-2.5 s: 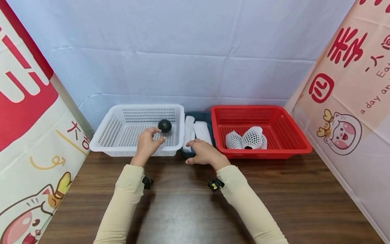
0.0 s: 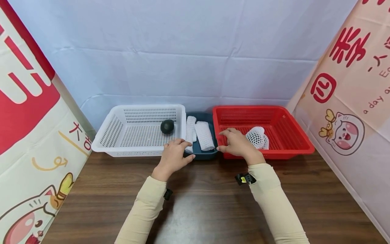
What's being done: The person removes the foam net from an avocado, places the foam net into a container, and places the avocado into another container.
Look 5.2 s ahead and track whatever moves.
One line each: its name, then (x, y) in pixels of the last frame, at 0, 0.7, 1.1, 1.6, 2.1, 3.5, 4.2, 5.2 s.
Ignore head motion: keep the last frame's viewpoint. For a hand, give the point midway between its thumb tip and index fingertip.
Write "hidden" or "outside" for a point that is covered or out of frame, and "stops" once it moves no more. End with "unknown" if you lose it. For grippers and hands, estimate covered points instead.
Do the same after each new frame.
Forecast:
dark green avocado: (255, 140) hidden hidden (249, 138) (249, 137) (249, 135) (247, 132) (241, 139)
white foam net sleeve: (255, 138) (255, 138) (252, 137) (248, 137) (249, 137) (249, 133) (247, 132) (240, 137)
left hand: (198, 150) (204, 152) (207, 152) (212, 151) (218, 153) (220, 148) (220, 148) (208, 154)
right hand: (223, 142) (235, 139) (241, 137) (249, 137) (251, 138) (250, 133) (248, 132) (244, 137)

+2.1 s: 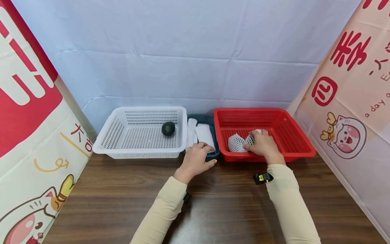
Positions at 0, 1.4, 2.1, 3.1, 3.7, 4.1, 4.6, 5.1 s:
dark green avocado: (250, 140) (251, 137) (249, 135) (243, 141) (234, 143) (229, 147) (218, 158) (210, 165)
white foam net sleeve: (250, 139) (251, 136) (249, 134) (242, 140) (233, 141) (228, 147) (217, 158) (209, 165)
left hand: (219, 155) (222, 150) (222, 150) (209, 156) (206, 158) (203, 160) (200, 163) (197, 159)
right hand: (252, 140) (252, 136) (249, 135) (245, 140) (239, 142) (236, 148) (226, 158) (220, 163)

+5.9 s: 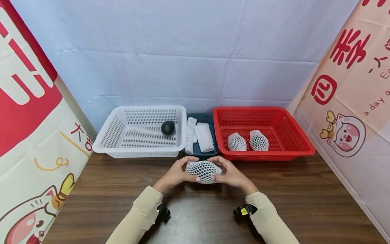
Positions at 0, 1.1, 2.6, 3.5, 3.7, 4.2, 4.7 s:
left hand: (203, 169) (201, 174) (203, 173) (203, 175) (203, 176) (201, 175) (198, 176)
right hand: (214, 169) (215, 173) (220, 174) (216, 178) (216, 179) (217, 179) (219, 176)

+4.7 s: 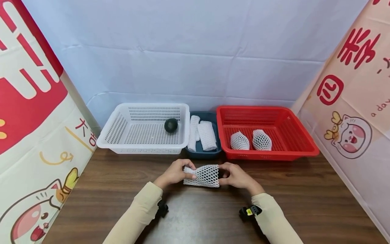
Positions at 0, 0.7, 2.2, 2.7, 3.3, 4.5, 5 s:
left hand: (200, 174) (199, 173) (211, 176) (211, 177) (206, 175) (210, 176) (209, 176)

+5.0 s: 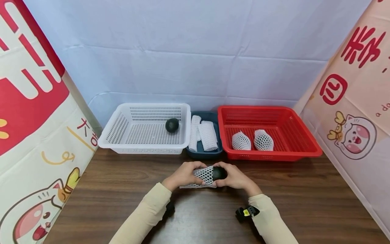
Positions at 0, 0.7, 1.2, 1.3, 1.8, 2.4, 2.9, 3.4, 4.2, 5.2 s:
dark green avocado: (216, 174) (221, 171) (221, 171) (221, 171) (223, 172) (230, 171) (234, 171) (240, 169) (250, 167) (249, 170)
white foam net sleeve: (202, 176) (191, 175) (188, 175) (188, 175) (188, 174) (197, 170) (197, 158) (200, 144) (204, 132) (200, 137)
left hand: (210, 176) (198, 170) (194, 170) (193, 170) (194, 170) (199, 162) (196, 153) (199, 145) (207, 134) (211, 142)
right hand: (217, 175) (225, 170) (225, 170) (225, 170) (227, 170) (234, 171) (239, 170) (245, 169) (257, 167) (255, 169)

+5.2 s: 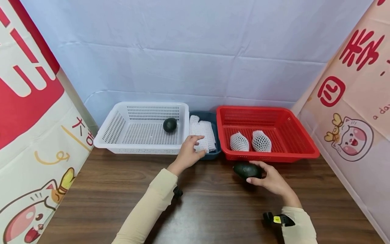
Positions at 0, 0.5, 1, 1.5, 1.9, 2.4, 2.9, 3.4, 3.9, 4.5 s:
dark green avocado: (247, 171) (243, 169) (235, 167) (227, 167) (222, 166) (215, 167) (210, 167) (210, 168) (206, 166) (196, 161)
left hand: (209, 143) (207, 152) (205, 158) (207, 162) (209, 163) (210, 164) (211, 163) (211, 164) (209, 163) (199, 159)
right hand: (253, 170) (249, 169) (242, 167) (235, 167) (229, 165) (223, 165) (217, 166) (217, 166) (216, 165) (211, 163)

